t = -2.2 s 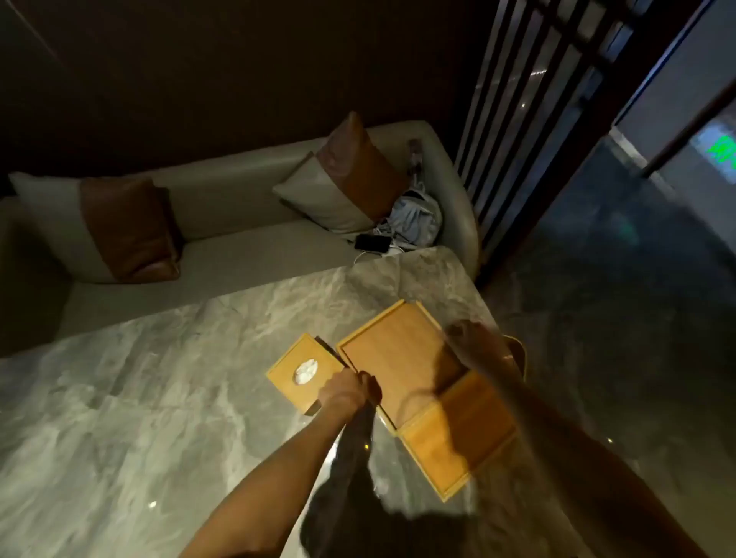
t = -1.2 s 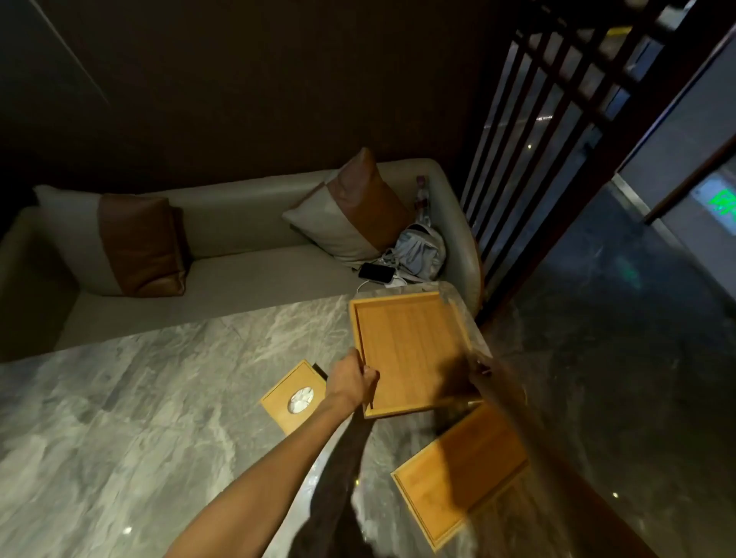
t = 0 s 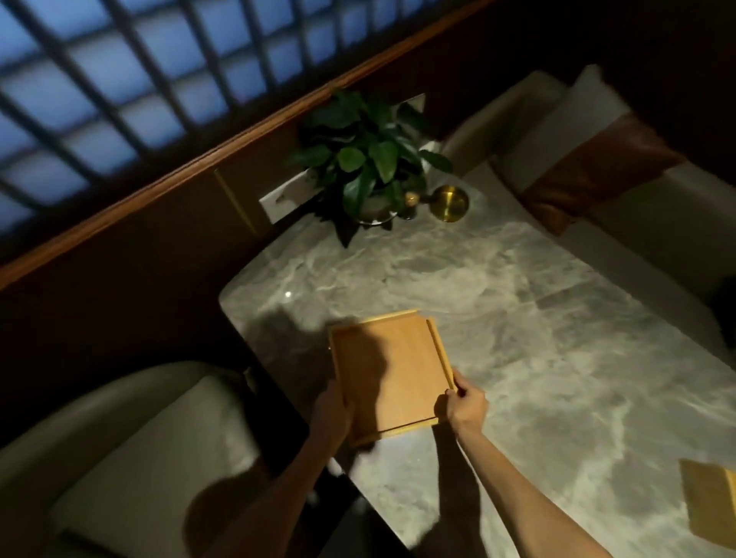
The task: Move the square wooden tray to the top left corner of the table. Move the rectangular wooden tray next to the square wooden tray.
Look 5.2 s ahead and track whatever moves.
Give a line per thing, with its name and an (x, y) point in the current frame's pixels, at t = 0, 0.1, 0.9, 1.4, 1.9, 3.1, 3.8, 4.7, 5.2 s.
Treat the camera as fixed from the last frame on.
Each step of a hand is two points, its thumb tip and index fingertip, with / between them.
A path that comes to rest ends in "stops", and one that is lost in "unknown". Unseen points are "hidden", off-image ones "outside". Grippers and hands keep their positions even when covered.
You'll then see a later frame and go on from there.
square wooden tray: (391, 375) (389, 374) (345, 350) (330, 285) (323, 258) (317, 250) stops
left hand: (350, 398)/(341, 390) (352, 402)/(343, 395) (298, 374)/(279, 367) (289, 298)/(278, 291) (283, 264)/(270, 260) (273, 254)/(275, 259) (294, 286)/(281, 247) (489, 318)/(485, 320) outside
right hand: (454, 397)/(452, 377) (453, 396)/(451, 376) (373, 415)/(378, 382) (357, 319)/(366, 306) (348, 283)/(353, 282) (368, 249)/(335, 252) (327, 273)/(346, 259) (546, 374)/(543, 388) outside

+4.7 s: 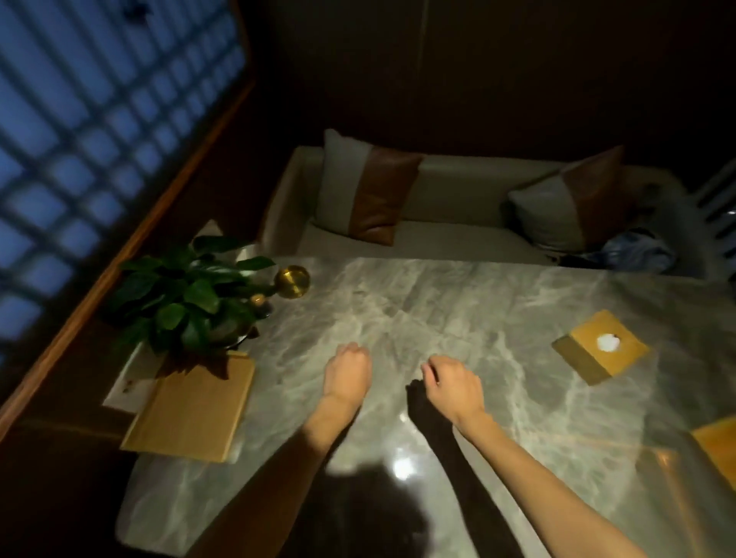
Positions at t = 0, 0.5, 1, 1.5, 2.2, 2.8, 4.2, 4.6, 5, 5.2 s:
rectangular wooden tray: (720, 449) (720, 449) (716, 452) (692, 432) (423, 376) (326, 408) (294, 401) (282, 401) stops
left hand: (363, 359)/(363, 360) (721, 408)/(718, 376) (724, 441)/(718, 425) (702, 408)/(700, 399) (378, 412)/(381, 391) (266, 450)/(267, 433) unknown
right hand: (425, 367)/(432, 378) outside unknown

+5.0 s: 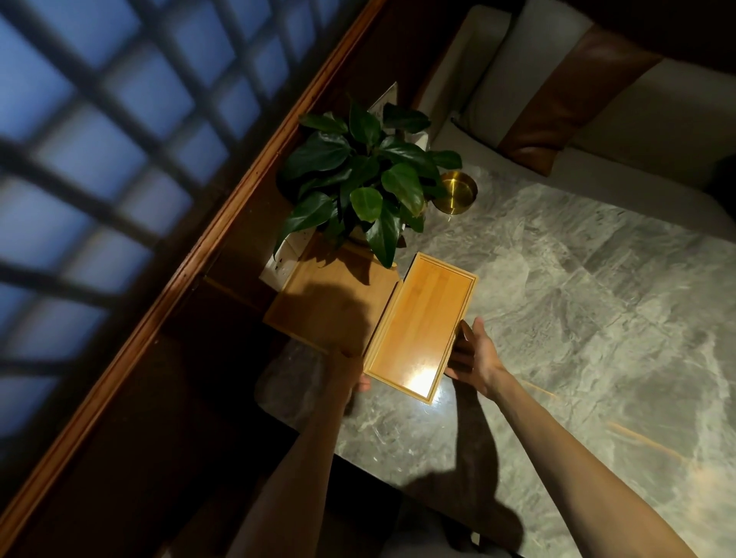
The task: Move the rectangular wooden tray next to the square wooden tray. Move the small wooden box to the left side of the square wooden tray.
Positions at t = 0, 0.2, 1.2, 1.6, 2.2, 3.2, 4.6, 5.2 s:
small wooden tissue box: outside outside outside outside outside (290, 391) (265, 360) (260, 359)
right hand: (474, 318)/(444, 329) (456, 332)/(452, 327) outside outside outside (301, 387)/(299, 369) (281, 364)/(288, 376) (278, 362)/(286, 367)

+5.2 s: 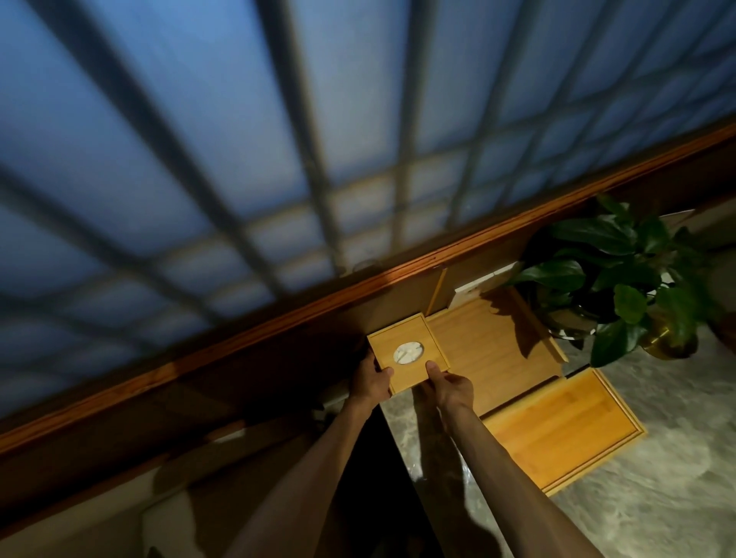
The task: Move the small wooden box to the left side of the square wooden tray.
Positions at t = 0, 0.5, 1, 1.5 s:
left hand: (390, 375)/(385, 349) (399, 374)/(373, 342) (405, 380)/(378, 342) (406, 397)/(389, 350)
right hand: (426, 368)/(423, 375) (567, 453)/(571, 473) (548, 449)/(576, 454) (410, 403)/(417, 354)

